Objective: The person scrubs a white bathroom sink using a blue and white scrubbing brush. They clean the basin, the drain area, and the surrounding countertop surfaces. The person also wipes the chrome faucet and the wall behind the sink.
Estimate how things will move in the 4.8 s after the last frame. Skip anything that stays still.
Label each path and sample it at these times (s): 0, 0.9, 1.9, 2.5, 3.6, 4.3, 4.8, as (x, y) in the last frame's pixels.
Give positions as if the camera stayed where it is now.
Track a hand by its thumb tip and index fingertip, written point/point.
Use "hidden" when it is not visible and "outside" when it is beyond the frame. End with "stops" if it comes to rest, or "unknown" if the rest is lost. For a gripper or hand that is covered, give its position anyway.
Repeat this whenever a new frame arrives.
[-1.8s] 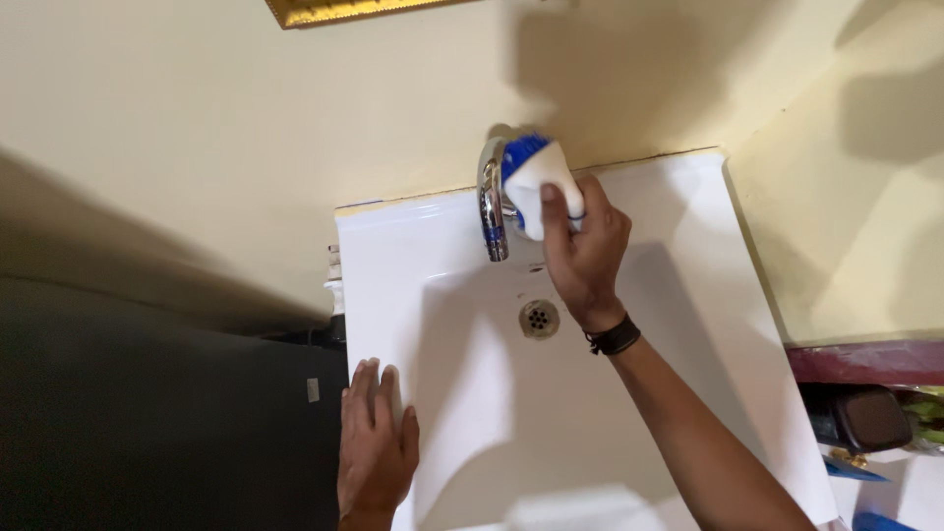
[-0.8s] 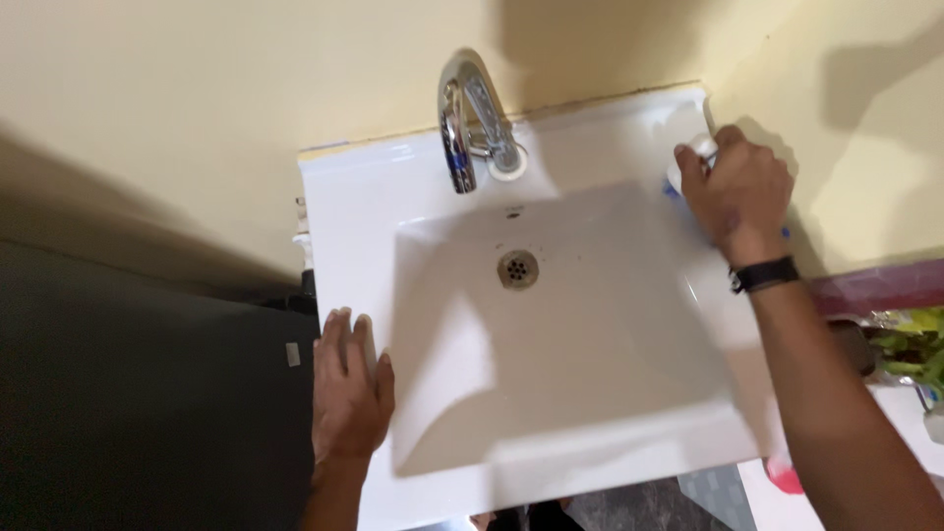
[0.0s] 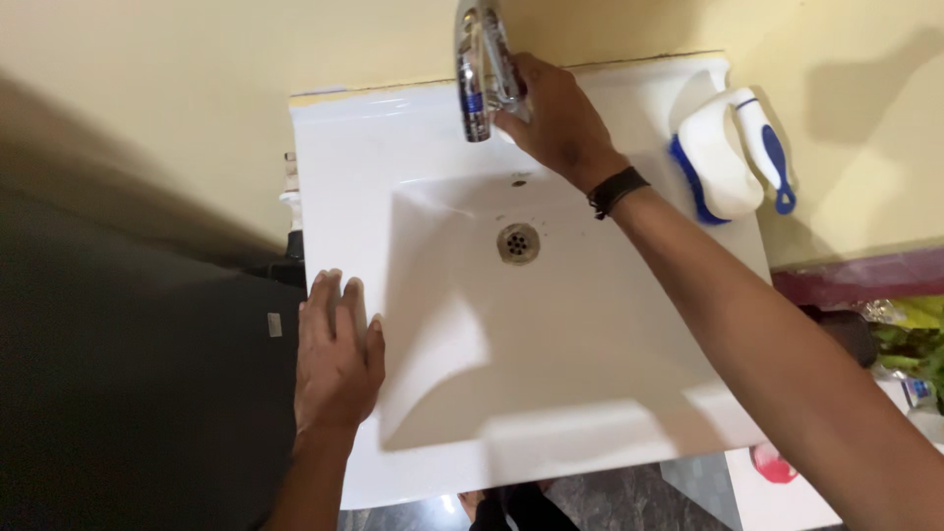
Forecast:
chrome gooseneck faucet: (484, 66) (582, 41) (535, 48) (586, 50) (532, 61) (535, 61) (531, 51)
right hand: (497, 113)/(514, 74) (544, 80)/(565, 52) (525, 87)/(537, 69) (565, 66)/(579, 54) (523, 106)/(537, 87) (530, 136)/(539, 96) (515, 132)/(535, 94)

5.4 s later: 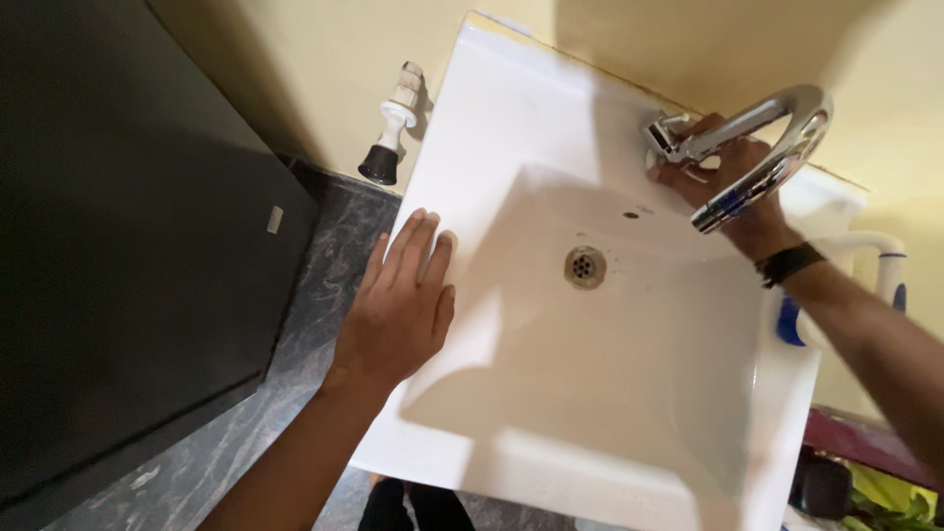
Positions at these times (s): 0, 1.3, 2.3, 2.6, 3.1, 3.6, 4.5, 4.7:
chrome gooseneck faucet: (752, 130) (760, 129) (681, 147) (722, 163) (778, 202) (786, 184) (761, 187) (751, 180)
left hand: (448, 285)/(444, 233) (455, 290)/(448, 238) (628, 155)/(641, 125) (643, 148)/(629, 125) (662, 158)/(653, 148) (659, 172)/(634, 165) (647, 180)/(639, 168) (644, 175)/(637, 167)
right hand: (652, 173)/(680, 139) (660, 165)/(685, 141) (679, 141)/(686, 137) (696, 94)/(695, 105) (745, 121)/(723, 147) (735, 120)/(730, 142) (722, 123)/(696, 157) (730, 107)/(705, 143)

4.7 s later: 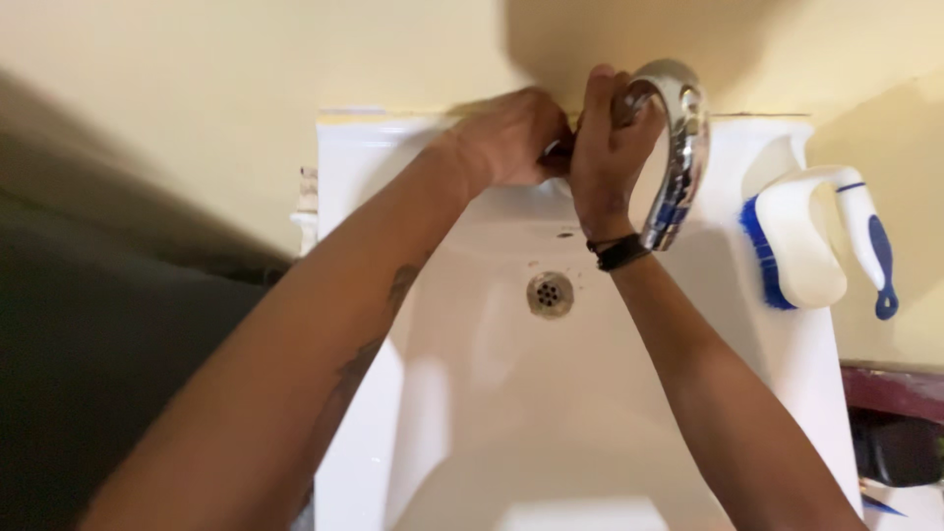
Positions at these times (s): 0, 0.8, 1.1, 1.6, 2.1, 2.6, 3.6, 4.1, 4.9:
chrome gooseneck faucet: (664, 125) (627, 73) (637, 102) (612, 102) (612, 110) (610, 119) (616, 119) (588, 123) (548, 94)
left hand: (560, 164)/(552, 157) (530, 144)/(532, 124) (532, 140)/(538, 122) (530, 178)/(500, 145) (570, 185)/(538, 156) (572, 180)/(542, 148) (568, 182)/(539, 158) (561, 187)/(534, 182) (552, 162)/(522, 149)
right hand: (598, 68)/(595, 112) (573, 127)/(577, 103) (571, 133)/(583, 101) (562, 126)/(574, 103) (568, 118)/(584, 93) (572, 115)/(581, 117) (572, 127)/(586, 95) (559, 140)/(570, 115) (564, 161)/(573, 145)

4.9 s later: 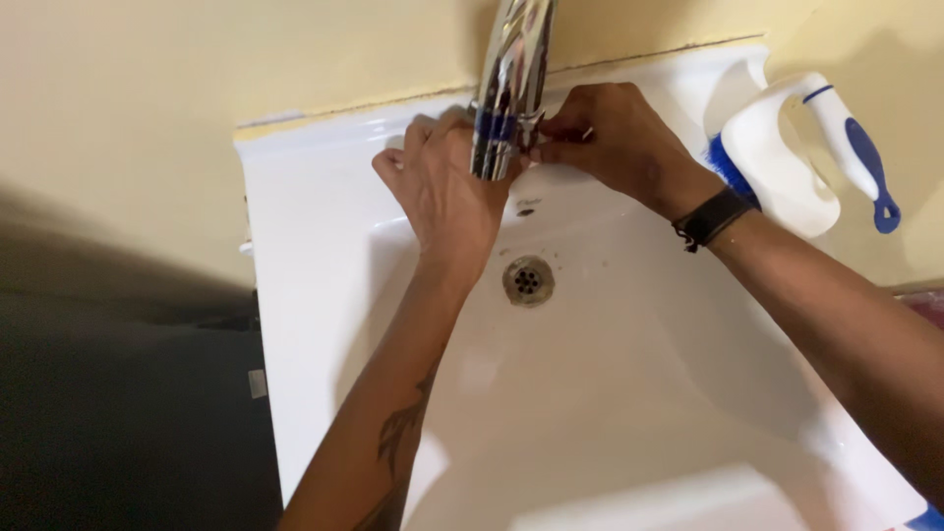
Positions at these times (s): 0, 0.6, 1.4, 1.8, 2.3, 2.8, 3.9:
blue and white scrubbing brush: (789, 159) (789, 159) (789, 159) (789, 159) (789, 159) (731, 141) (697, 260)
chrome gooseneck faucet: (513, 81) (513, 113) (550, 117) (555, 101) (567, 93) stops
left hand: (528, 157)/(494, 146) (491, 155)/(484, 123) (526, 154)/(520, 125) (528, 146)/(518, 117) (511, 180)/(477, 94) (391, 339)/(349, 288) (370, 356)/(313, 302)
right hand: (542, 154)/(550, 136) (537, 173)/(549, 164) (522, 169)/(548, 162) (524, 156)/(543, 149) (622, 191)/(635, 151) (745, 105)/(778, 89) (684, 281)/(719, 277)

